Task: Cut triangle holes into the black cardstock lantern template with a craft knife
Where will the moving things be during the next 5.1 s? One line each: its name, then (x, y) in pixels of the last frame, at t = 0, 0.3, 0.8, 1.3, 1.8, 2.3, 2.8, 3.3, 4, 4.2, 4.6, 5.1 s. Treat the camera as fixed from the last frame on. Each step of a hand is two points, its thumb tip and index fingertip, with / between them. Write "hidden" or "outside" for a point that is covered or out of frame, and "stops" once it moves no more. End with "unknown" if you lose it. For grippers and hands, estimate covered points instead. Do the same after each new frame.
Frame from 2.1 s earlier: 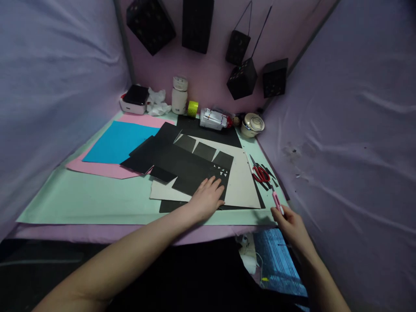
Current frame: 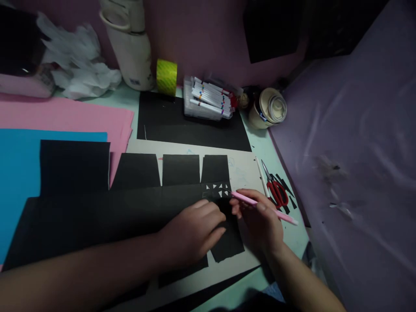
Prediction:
pink craft knife: (261, 207) (242, 212) (223, 223) (218, 207) (218, 211) (248, 229) (257, 208) (254, 209) (250, 221) (251, 220) (248, 222) (248, 222)
left hand: (225, 230)/(227, 226) (225, 211)/(232, 210) (220, 202)/(219, 214) (222, 207)/(217, 223) (221, 207)/(218, 221) (225, 213)/(230, 229) (221, 243)/(224, 215) stops
right hand: (255, 200)/(237, 192) (243, 199)/(224, 193) (241, 246)/(220, 217) (220, 215)/(217, 226) (220, 221)/(213, 221) (240, 225)/(241, 216) (237, 203)/(234, 202) (234, 201)/(232, 198) (233, 208)/(228, 205) (234, 208)/(229, 203) (231, 208)/(226, 204) (231, 209)/(225, 204)

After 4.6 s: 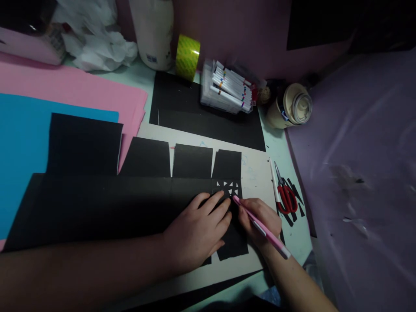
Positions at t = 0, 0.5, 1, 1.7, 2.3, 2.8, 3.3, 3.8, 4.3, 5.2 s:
pink craft knife: (261, 226) (260, 227) (255, 231) (251, 235) (251, 232) (250, 234) (254, 233) (252, 234) (264, 227) (259, 230)
right hand: (242, 209)/(238, 204) (241, 210)/(237, 204) (238, 209)/(237, 205) (235, 214)/(235, 219) (235, 210)/(232, 210) (234, 212)/(235, 218) (238, 213)/(235, 210) (235, 213)/(235, 215) (244, 208)/(244, 208) (241, 206)/(241, 212)

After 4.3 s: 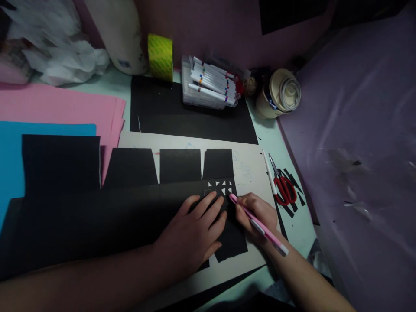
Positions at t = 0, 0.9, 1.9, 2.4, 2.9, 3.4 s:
pink craft knife: (258, 224) (254, 228) (258, 222) (259, 220) (248, 214) (255, 191)
right hand: (238, 207)/(237, 207) (235, 205)/(235, 212) (239, 202)/(239, 209) (241, 203)/(239, 200) (230, 197)/(228, 189) (250, 182)/(245, 176)

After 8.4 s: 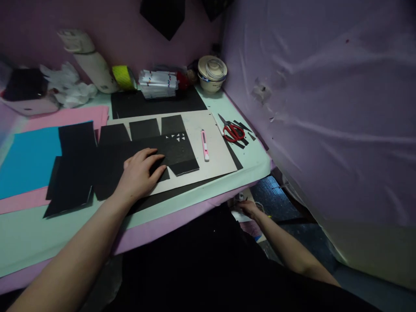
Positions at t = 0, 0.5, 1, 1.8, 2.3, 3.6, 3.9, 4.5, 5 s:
pink craft knife: (205, 145) (205, 145) (205, 145) (204, 146) (197, 117) (175, 129) (175, 128) (180, 122) (194, 117)
left hand: (164, 165)/(164, 158) (165, 164)/(164, 157) (162, 166)/(163, 158) (175, 158)/(175, 152) (172, 142)/(177, 140) (173, 140)/(177, 140) (172, 140)/(177, 140) (159, 130)/(164, 132) (161, 135)/(161, 126)

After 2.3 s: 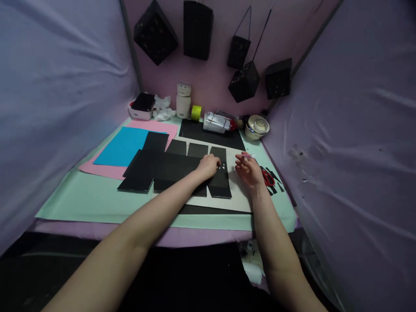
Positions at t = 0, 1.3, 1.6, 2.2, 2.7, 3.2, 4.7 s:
pink craft knife: (246, 156) (221, 157) (221, 157) (228, 154) (241, 154) hidden (237, 159)
left hand: (217, 166)/(220, 166) (219, 165)/(220, 166) (218, 165)/(220, 166) (212, 155)/(214, 157) (211, 158)/(215, 152) (211, 159)/(215, 153) (219, 162)/(225, 162)
right hand: (243, 159)/(242, 154) (227, 158)/(226, 156) (227, 158)/(226, 156) (231, 155)/(230, 153) (237, 152)/(241, 151) unknown

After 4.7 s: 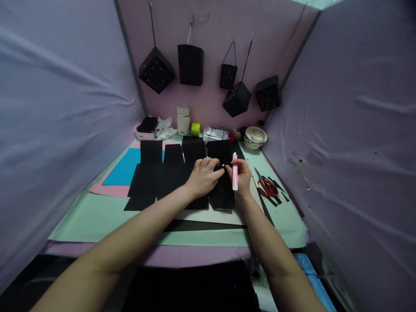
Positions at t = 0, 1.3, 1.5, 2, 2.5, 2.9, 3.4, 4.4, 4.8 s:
pink craft knife: (235, 172) (235, 172) (234, 172) (233, 173) (234, 172) (233, 172) (229, 175) (233, 194) (236, 183)
black cardstock lantern template: (176, 178) (174, 181) (174, 182) (174, 184) (173, 184) (173, 185) (173, 188) stops
left hand: (217, 176)/(223, 175) (218, 180)/(222, 171) (218, 180)/(221, 173) (216, 179)/(219, 180) (216, 182)/(222, 178) (216, 181)/(219, 177) (218, 178)/(218, 180) (219, 180)/(218, 183) (219, 180)/(218, 183)
right hand: (227, 166)/(232, 165) (226, 166)/(231, 165) (226, 167)/(231, 165) (225, 168)/(229, 166) (225, 168)/(230, 166) (225, 168)/(229, 166) (221, 171)/(225, 168) (234, 193)/(230, 177) (235, 190)/(237, 176)

